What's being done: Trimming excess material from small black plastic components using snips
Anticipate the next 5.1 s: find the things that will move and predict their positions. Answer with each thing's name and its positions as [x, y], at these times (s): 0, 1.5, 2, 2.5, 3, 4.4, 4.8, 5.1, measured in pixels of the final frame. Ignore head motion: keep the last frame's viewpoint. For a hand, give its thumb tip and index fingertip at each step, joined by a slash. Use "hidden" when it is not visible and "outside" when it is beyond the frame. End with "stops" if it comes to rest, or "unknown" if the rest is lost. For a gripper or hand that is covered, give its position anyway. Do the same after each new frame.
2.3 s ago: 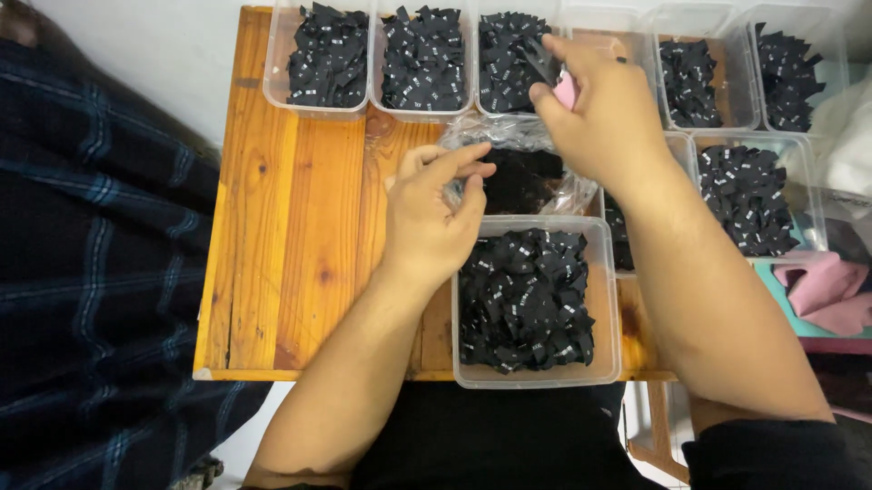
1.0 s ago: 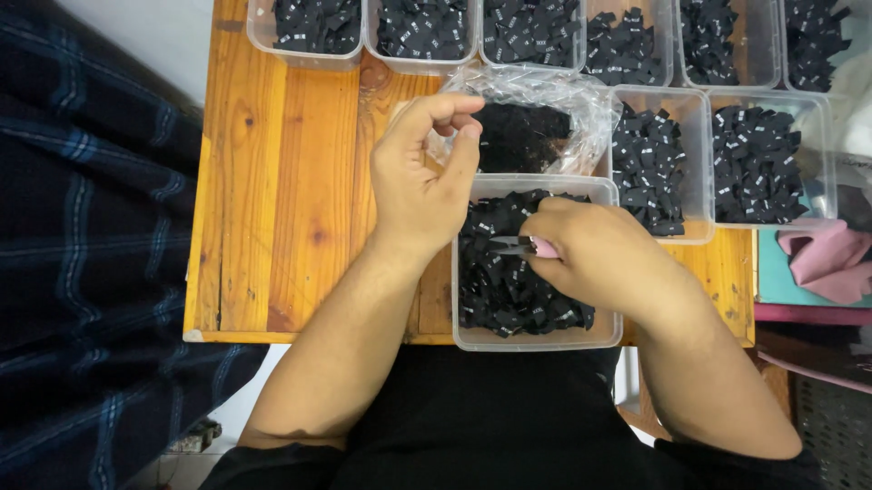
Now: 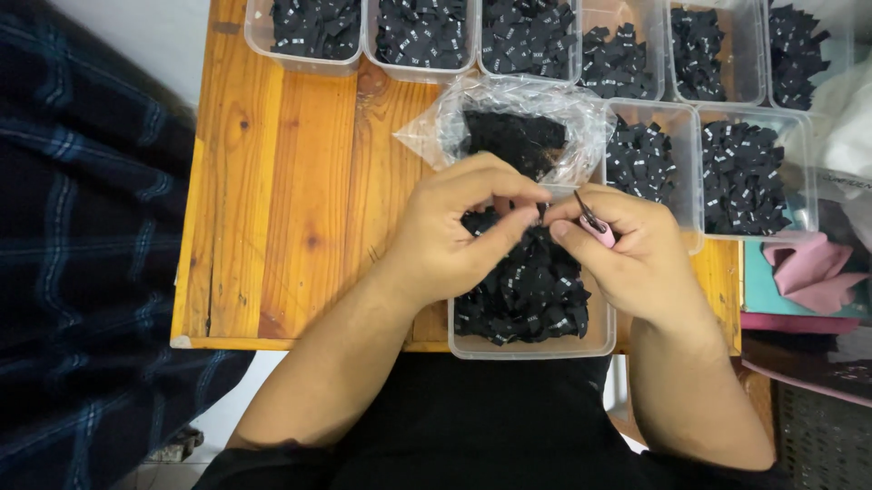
pink-handled thread snips: [597, 229] [587, 219] [589, 213] [586, 219] [594, 220] [597, 220] [588, 218] [574, 201]
small black piece with white print: [542, 211] [535, 207] [539, 203] [543, 209] [546, 206] [545, 209] [523, 182] [514, 171]
left hand: [535, 209]/[547, 199] [524, 205]/[548, 195] [528, 194]/[548, 198] [540, 206]/[555, 203] [542, 204]/[555, 203] [541, 209]/[547, 205] [523, 186]/[533, 163] [515, 178]/[512, 151]
right hand: [554, 224]/[547, 229] [543, 221]/[544, 214] [542, 209]/[546, 200] [547, 213]/[551, 211] [550, 209]/[555, 212] [551, 207]/[556, 212] [557, 207]/[553, 201] [585, 191]/[549, 188]

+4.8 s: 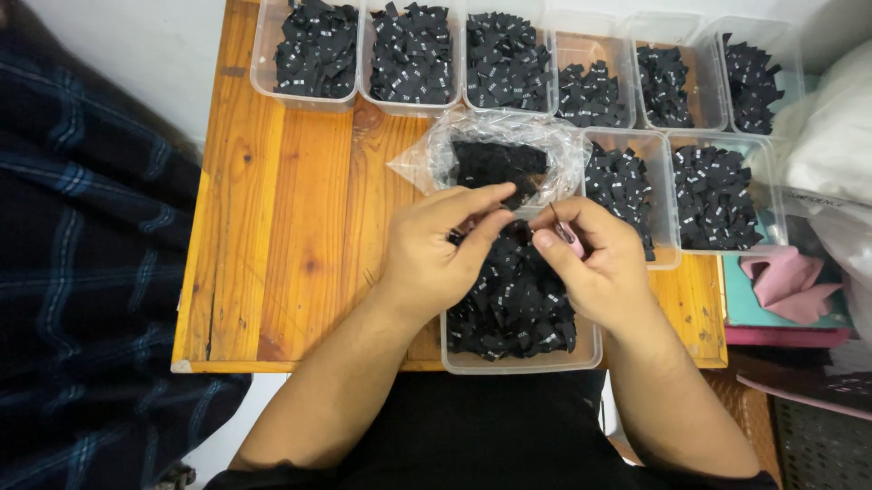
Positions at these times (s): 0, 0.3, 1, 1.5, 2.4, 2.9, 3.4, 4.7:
pink-handled thread snips: [568, 238] [554, 223] [557, 237] [557, 245] [557, 245] [563, 237] [576, 227] [584, 81]
small black piece with white print: [505, 207] [497, 197] [515, 213] [517, 222] [517, 221] [514, 210] [514, 209] hidden
left hand: [506, 210]/[513, 190] [498, 204]/[495, 180] [504, 209]/[507, 207] [506, 215]/[506, 219] [509, 216]/[506, 221] [499, 206]/[510, 199] [504, 216]/[510, 185] [475, 199]/[482, 193]
right hand: [539, 230]/[536, 224] [563, 214]/[531, 212] [530, 230]/[533, 208] [525, 236]/[528, 221] [523, 232]/[527, 219] [534, 228]/[534, 211] [528, 221]/[535, 203] [556, 79]/[561, 54]

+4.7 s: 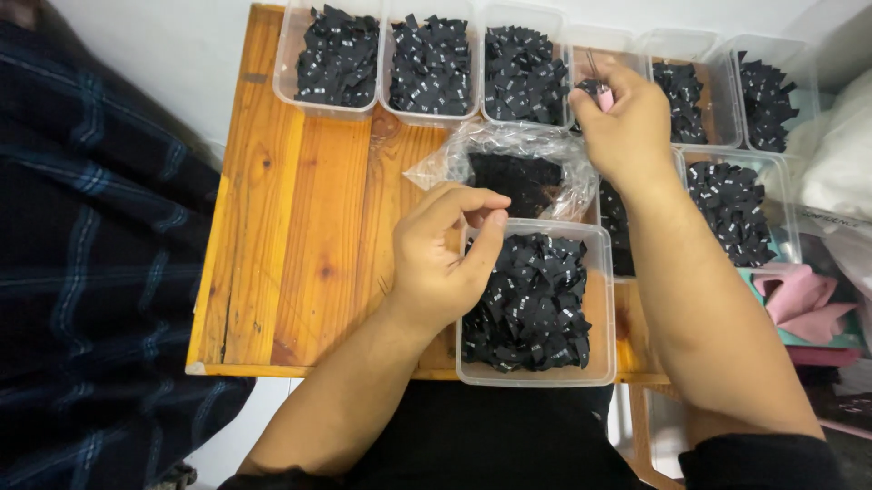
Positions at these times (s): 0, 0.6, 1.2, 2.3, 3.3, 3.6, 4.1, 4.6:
pink-handled thread snips: [604, 95] [634, 209] [611, 257] [612, 267] [637, 276] [633, 298] [618, 296] [621, 301]
left hand: [499, 211]/[506, 205] [494, 215]/[502, 208] [584, 282]/[583, 266] [582, 277]/[581, 259] [574, 300]/[572, 269] [565, 310]/[563, 261] [549, 291]/[538, 279] [543, 289]/[540, 287]
right hand: [576, 92]/[581, 68] [599, 195]/[581, 193] [617, 249]/[559, 230] [601, 272]/[596, 251] [650, 288]/[639, 266] [627, 309]/[641, 294] [605, 313]/[623, 293] [606, 319]/[626, 296]

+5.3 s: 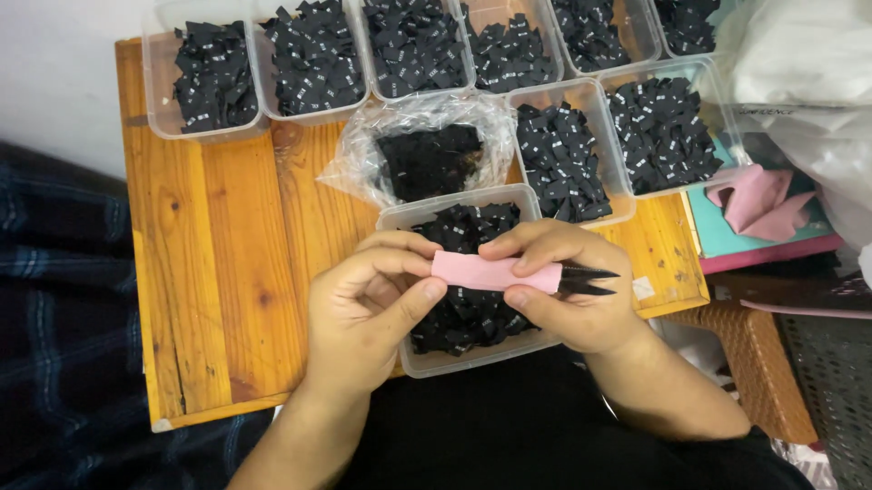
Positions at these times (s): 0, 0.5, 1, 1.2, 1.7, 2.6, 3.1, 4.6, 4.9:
pink-handled thread snips: [519, 275] [511, 279] [512, 278] [510, 274] [538, 251] [596, 223] [548, 234] [568, 242] [572, 246]
left hand: [440, 284]/[430, 274] [432, 278]/[426, 276] [437, 289]/[423, 282] [450, 286]/[443, 238] [489, 282]/[475, 266] [421, 269]/[446, 267] [483, 333]/[490, 336] [504, 321]/[501, 321] [461, 255]/[448, 264]
right hand: [508, 295]/[519, 272] [496, 300]/[506, 280] [503, 298]/[510, 273] [504, 292]/[511, 262] [528, 265]/[507, 221] [561, 223]/[545, 198] [515, 223]/[523, 250] [526, 242]/[520, 247] [603, 240]/[535, 230]

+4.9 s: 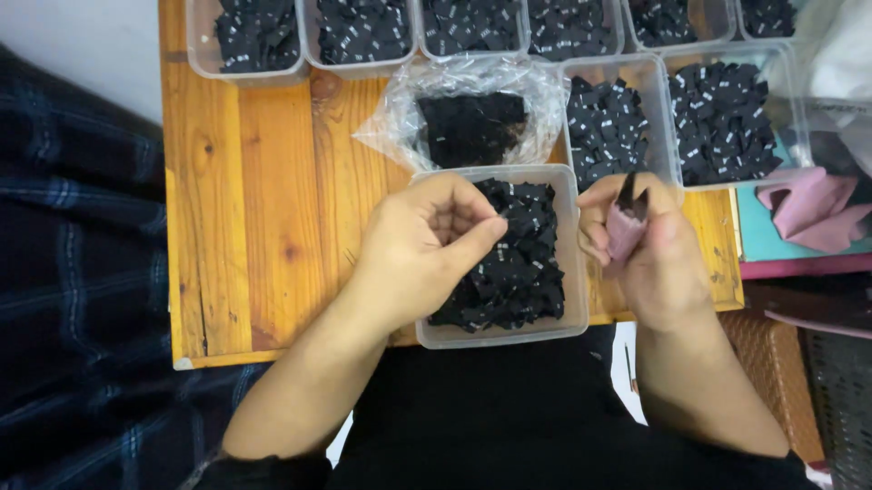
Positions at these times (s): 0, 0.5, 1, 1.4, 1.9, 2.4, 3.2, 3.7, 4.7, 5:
pink-handled thread snips: [627, 225] [559, 224] [560, 225] [558, 225] [553, 229] [552, 231] [551, 234] [549, 229] [542, 231] [540, 230]
small black piece with white print: [499, 215] [494, 191] [501, 200] [501, 201] [500, 206] [502, 209] [496, 216] stops
left hand: [504, 223]/[490, 230] [482, 205]/[482, 184] [491, 220]/[493, 200] [493, 221]/[498, 199] [489, 223]/[501, 211] [492, 228]/[503, 207] [482, 232]/[497, 205] [481, 229]/[483, 209] [482, 229]/[489, 215] [482, 228]/[488, 214]
right hand: [666, 220]/[585, 206] [527, 230]/[538, 198] [522, 228]/[537, 198] [519, 227]/[538, 200] [514, 232]/[532, 203] [514, 236]/[530, 207] [515, 240]/[525, 212] [516, 234]/[526, 205] [509, 234]/[521, 210] [509, 232]/[518, 213]

